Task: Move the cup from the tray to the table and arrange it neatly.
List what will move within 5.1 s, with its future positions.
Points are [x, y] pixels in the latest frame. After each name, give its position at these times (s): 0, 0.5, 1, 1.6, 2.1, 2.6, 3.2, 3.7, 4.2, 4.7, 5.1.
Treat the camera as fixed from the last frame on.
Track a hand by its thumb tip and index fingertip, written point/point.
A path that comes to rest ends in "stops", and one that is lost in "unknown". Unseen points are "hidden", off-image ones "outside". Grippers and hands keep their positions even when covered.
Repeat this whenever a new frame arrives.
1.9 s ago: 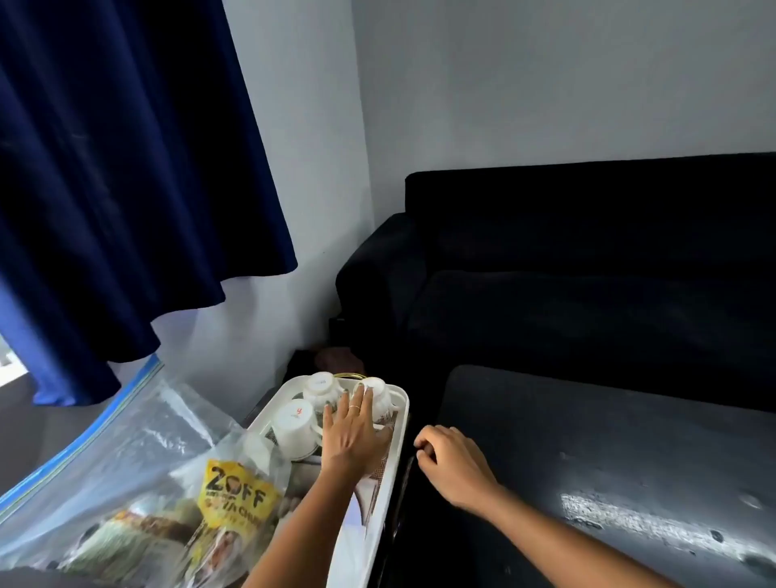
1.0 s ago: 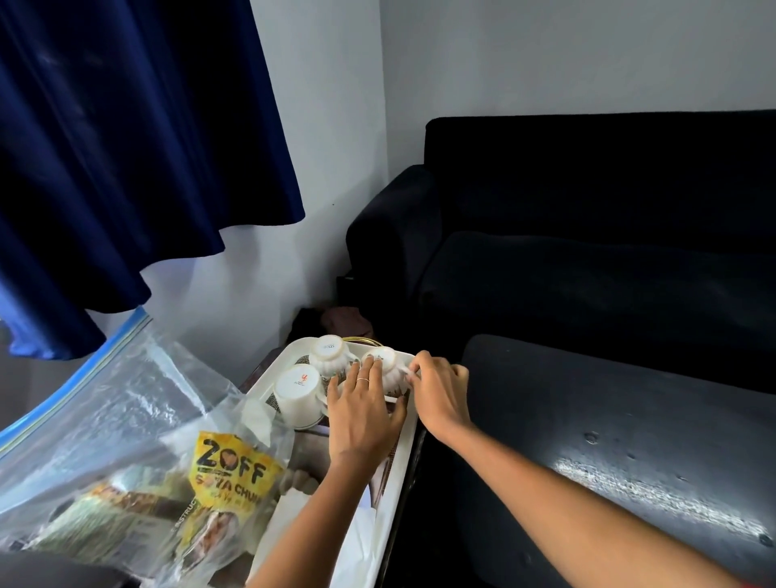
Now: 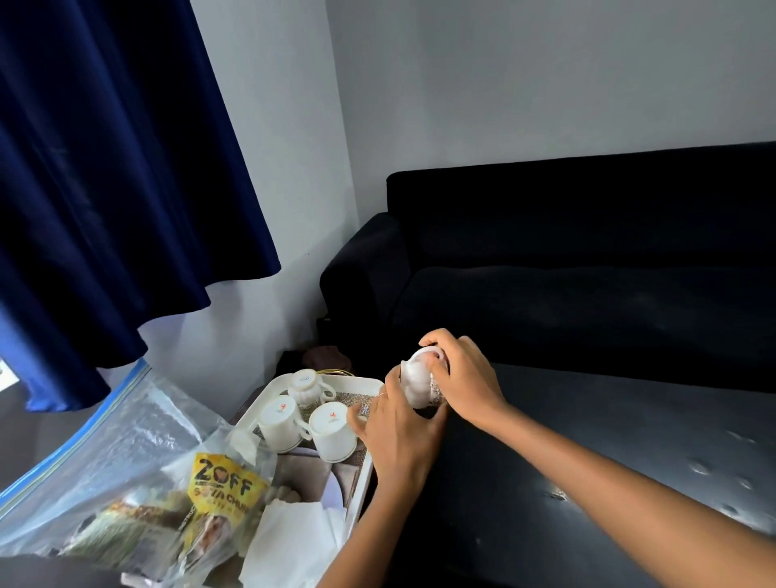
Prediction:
small patterned white teacup: [420, 379] [472, 399] [537, 424] [573, 490] [567, 482] stops
small patterned white teacup: [307, 387] [307, 387] [307, 387] [307, 387] [307, 387] [307, 387] [307, 387] [307, 387] [307, 387] [307, 388] [325, 359]
left hand: [448, 389]/[402, 365] [477, 401]/[486, 413] [521, 435]/[555, 450] [581, 545]/[554, 492] [566, 557]/[536, 488] [546, 570]/[526, 509] [404, 492]/[388, 459] [373, 506]/[342, 466] [373, 509]/[355, 472] [371, 507]/[355, 472] [377, 512]/[360, 477]
right hand: [428, 351]/[421, 342] [483, 434]/[490, 381] [514, 448]/[548, 418] [556, 516]/[577, 482] [553, 506]/[582, 477] [574, 560]/[603, 519] [476, 511]/[462, 495] [362, 408]/[356, 409] [322, 402]/[327, 402] [321, 387]/[327, 385] [347, 352]/[351, 359]

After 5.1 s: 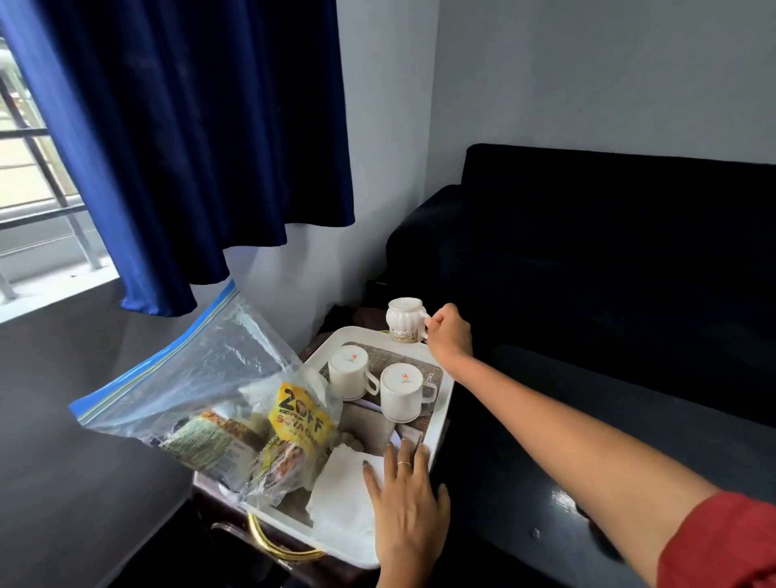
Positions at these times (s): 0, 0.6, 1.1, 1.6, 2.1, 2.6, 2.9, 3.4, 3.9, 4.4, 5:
small patterned white teacup: [406, 319] [524, 408] [552, 474] [563, 471] [660, 525] [771, 579] [746, 564] [738, 550] stops
left hand: [445, 481]/[427, 442] [498, 473]/[444, 404] [586, 512]/[552, 434] [565, 464]/[581, 470] [632, 514]/[675, 523] [718, 564]/[645, 519] [704, 561]/[629, 520] [709, 569]/[636, 522] [678, 584]/[620, 522] [481, 457]/[453, 409] [445, 477]/[416, 430]
right hand: [432, 317]/[435, 324] [561, 396]/[565, 409] [557, 428]/[560, 437] [568, 488]/[576, 447] [631, 540]/[674, 502] outside [729, 584]/[763, 547] [721, 568]/[753, 531] [723, 550]/[772, 533] [594, 476]/[583, 457] [423, 418]/[433, 377]

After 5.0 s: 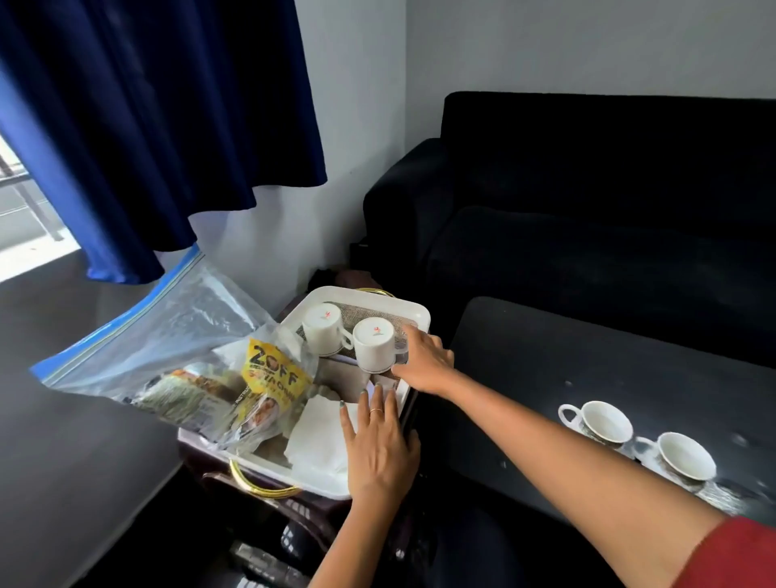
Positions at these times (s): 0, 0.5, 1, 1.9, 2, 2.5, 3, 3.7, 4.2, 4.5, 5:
plain white mug: [373, 344] [381, 349] [417, 369] [489, 401] [503, 405] [579, 461] [596, 475] [595, 466] stops
plain white mug: [324, 330] [324, 330] [324, 330] [324, 330] [324, 330] [324, 330] [324, 330] [324, 330] [324, 330] [324, 330] [343, 337]
left hand: [414, 418]/[387, 378] [412, 415]/[381, 374] [439, 415]/[394, 348] [493, 392]/[493, 411] [509, 399]/[512, 420] [549, 446]/[563, 466] [540, 448]/[524, 443] [439, 412]/[435, 390] [394, 404]/[369, 379] [390, 405]/[365, 377] [391, 402]/[359, 375]
right hand: [394, 367]/[405, 328] [394, 350]/[407, 357] [427, 356]/[442, 364] [494, 429]/[515, 371] [489, 437]/[520, 377] [553, 479]/[588, 433] [578, 496]/[600, 446] [578, 442]/[594, 414] [392, 366]/[385, 359] [344, 348]/[354, 328] [364, 357]/[366, 365]

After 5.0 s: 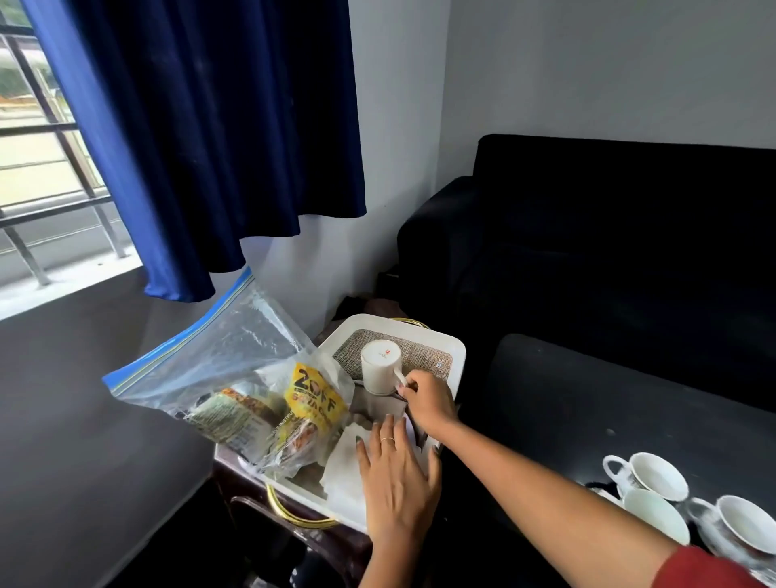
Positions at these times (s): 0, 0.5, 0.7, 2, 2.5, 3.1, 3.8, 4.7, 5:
small patterned white teacup: [655, 478] [655, 478] [655, 478] [655, 478] [655, 478] [655, 478] [655, 478] [640, 414] [634, 396]
plain white mug: [381, 366] [430, 408] [440, 407] [710, 518] outside outside outside stops
left hand: [432, 438]/[398, 406] [457, 436]/[400, 383] [475, 430]/[416, 377] [666, 505]/[645, 492] [694, 547]/[673, 530] [646, 532]/[643, 530] [636, 449]/[613, 461] [625, 433]/[614, 410] [630, 444]/[613, 394]
right hand: [401, 388]/[403, 397] [445, 382]/[442, 384] [453, 376]/[448, 375] [703, 556]/[749, 505] outside outside [667, 489]/[680, 456] [650, 423]/[650, 403] [647, 402]/[654, 382]

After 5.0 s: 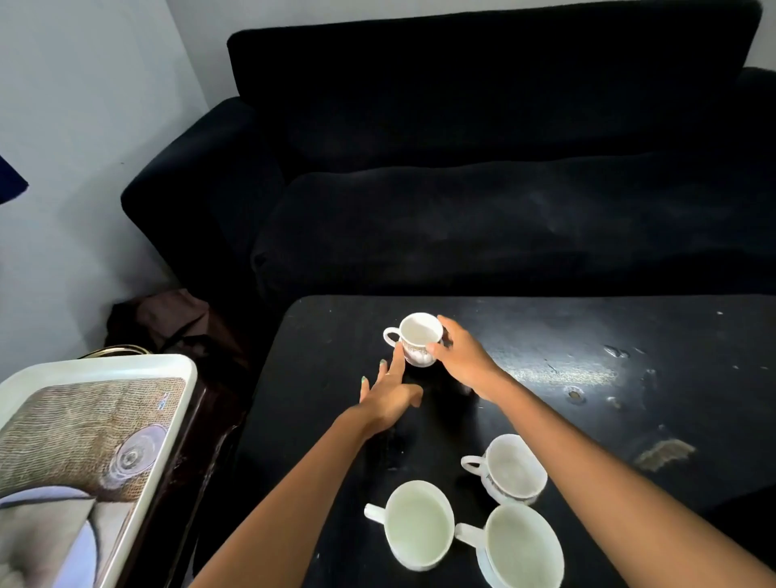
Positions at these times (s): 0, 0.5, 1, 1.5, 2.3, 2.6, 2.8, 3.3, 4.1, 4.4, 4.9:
small patterned white teacup: [513, 469] [513, 469] [513, 469] [511, 443] [487, 343] [479, 338] stops
plain white mug: [418, 525] [418, 525] [418, 525] [418, 525] [418, 525] [418, 525] [418, 525] [418, 525] [418, 525] [418, 512] [420, 420]
left hand: [415, 403]/[399, 343] [414, 399]/[391, 354] [418, 444]/[425, 442] [408, 418]/[398, 396] [456, 393]/[405, 348] [457, 393]/[405, 348] [457, 393]/[404, 348] [444, 381]/[398, 348] [360, 499]/[377, 481] [363, 505]/[362, 478] [400, 455]/[388, 420]
right hand: [430, 343]/[438, 313] [433, 340]/[456, 315] [524, 470]/[518, 434] [514, 453]/[514, 425] [495, 343]/[497, 332] [489, 337]/[488, 324] [489, 335]/[491, 322] [502, 330]/[512, 321] [431, 575]/[440, 480] [407, 557]/[423, 472] [419, 431]/[433, 374]

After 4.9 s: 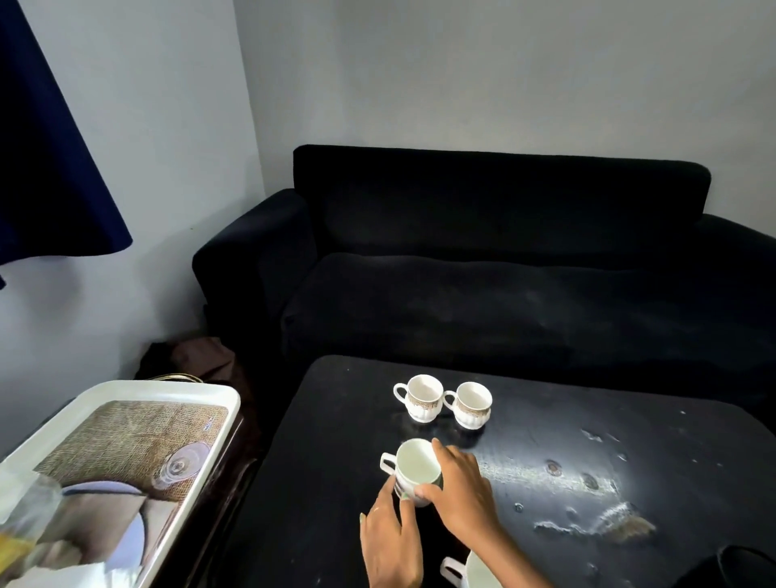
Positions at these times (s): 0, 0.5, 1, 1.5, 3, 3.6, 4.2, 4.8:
plain white mug: [417, 470] [423, 433] stops
plain white mug: [478, 573] [478, 573] [478, 573] [478, 573] [482, 445] stops
left hand: [398, 494]/[390, 464] [413, 469]/[393, 427] [412, 471]/[391, 432] [414, 538]/[391, 489] [393, 518]/[360, 484] [393, 519]/[361, 487] [393, 519]/[361, 485] [385, 528]/[362, 485]
right hand: [416, 476]/[432, 429] [426, 440]/[432, 404] [426, 445]/[452, 408] outside/[510, 549] [468, 464]/[503, 436] [467, 455]/[502, 441] [466, 454]/[503, 439] [460, 540]/[471, 513]

